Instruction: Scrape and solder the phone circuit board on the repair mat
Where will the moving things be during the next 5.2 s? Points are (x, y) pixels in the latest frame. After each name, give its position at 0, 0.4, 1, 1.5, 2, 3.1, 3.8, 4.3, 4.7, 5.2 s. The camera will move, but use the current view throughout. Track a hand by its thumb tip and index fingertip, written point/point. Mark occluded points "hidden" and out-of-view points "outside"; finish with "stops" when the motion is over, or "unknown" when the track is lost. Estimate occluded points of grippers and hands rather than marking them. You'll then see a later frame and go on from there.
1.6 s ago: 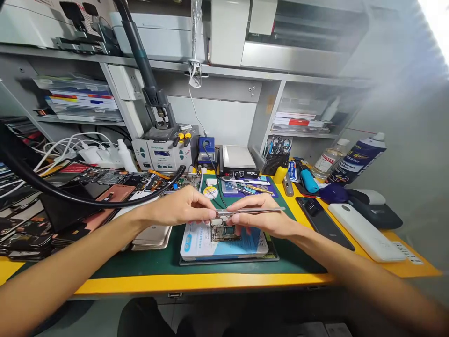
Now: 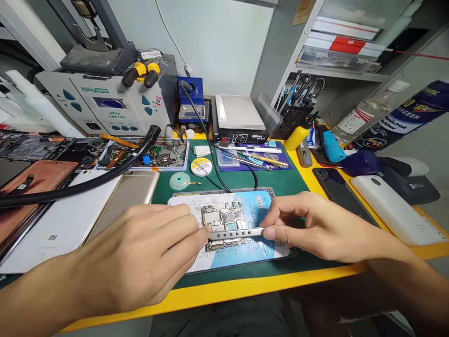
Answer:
silver perforated tweezers: (244, 232) (240, 237) (238, 237) (239, 238) (244, 211) (262, 179) (245, 177) stops
gold-handled scalpel: (265, 159) (265, 159) (265, 159) (265, 159) (265, 159) (265, 159) (263, 168) (297, 154) (287, 172) hidden
right hand: (249, 241)/(268, 243) (251, 241)/(250, 247) (245, 246)/(279, 249) (237, 249)/(279, 248) (245, 227)/(253, 227) (259, 177)/(261, 169) (265, 171)/(268, 165) (286, 140)/(299, 151) (263, 168)/(286, 174) (246, 197)/(267, 200)

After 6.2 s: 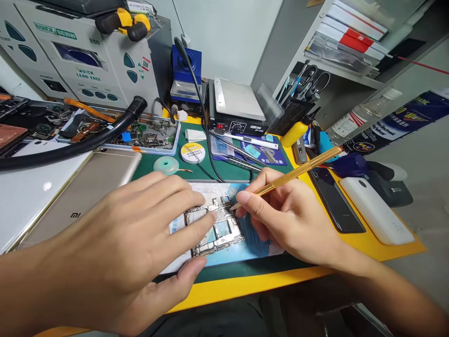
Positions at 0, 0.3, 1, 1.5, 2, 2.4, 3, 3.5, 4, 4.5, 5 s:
gold-handled scalpel: (289, 176) (291, 176) (290, 176) (290, 177) (290, 177) (289, 178) (289, 185) (291, 184) (299, 197) (306, 204) (289, 184)
left hand: (203, 245)/(208, 234) (204, 244)/(210, 233) (200, 242)/(211, 234) (209, 265)/(233, 238) (198, 241)/(212, 231) (203, 241)/(213, 231) (206, 243)/(208, 236) (205, 247)/(207, 240) (204, 245)/(210, 234) (202, 241)/(210, 229) (207, 261)/(221, 239)
right hand: (211, 201)/(248, 207) (212, 201)/(248, 208) (212, 201)/(250, 207) (211, 200)/(249, 208) (210, 201)/(251, 209) (210, 203)/(251, 210) (208, 217)/(246, 213) (217, 218)/(248, 212) (220, 209)/(245, 220) (225, 209)/(245, 221) (214, 208)/(244, 211)

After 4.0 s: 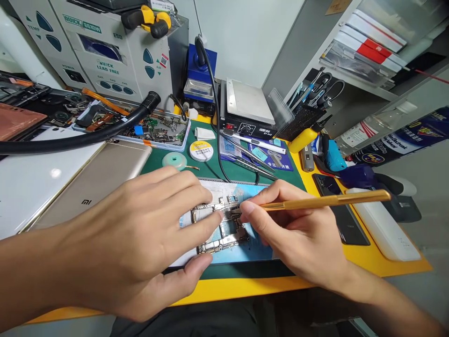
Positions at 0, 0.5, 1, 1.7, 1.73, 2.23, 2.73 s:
gold-handled scalpel: (311, 202) (317, 210) (302, 188) (297, 188) stops
left hand: (209, 243)/(215, 232) (207, 238)/(215, 227) (209, 259)/(225, 239) (206, 241)/(210, 233) (205, 240)/(210, 232) (206, 244)/(211, 234) (209, 241)/(216, 230)
right hand: (227, 208)/(252, 221) (232, 209)/(252, 223) (222, 206)/(251, 212) (219, 209)/(245, 209) (219, 209)/(245, 209) (220, 206)/(246, 209) (225, 208)/(251, 207)

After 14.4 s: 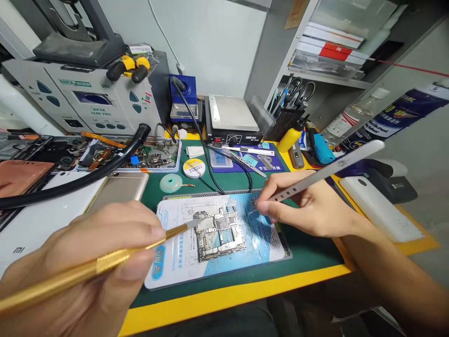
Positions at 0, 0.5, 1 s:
silver perforated tweezers: (319, 176) (293, 168) (293, 172)
gold-handled scalpel: hidden (109, 220) (139, 200)
right hand: (253, 222)/(265, 215) (245, 185)/(271, 191) (243, 202)/(259, 194)

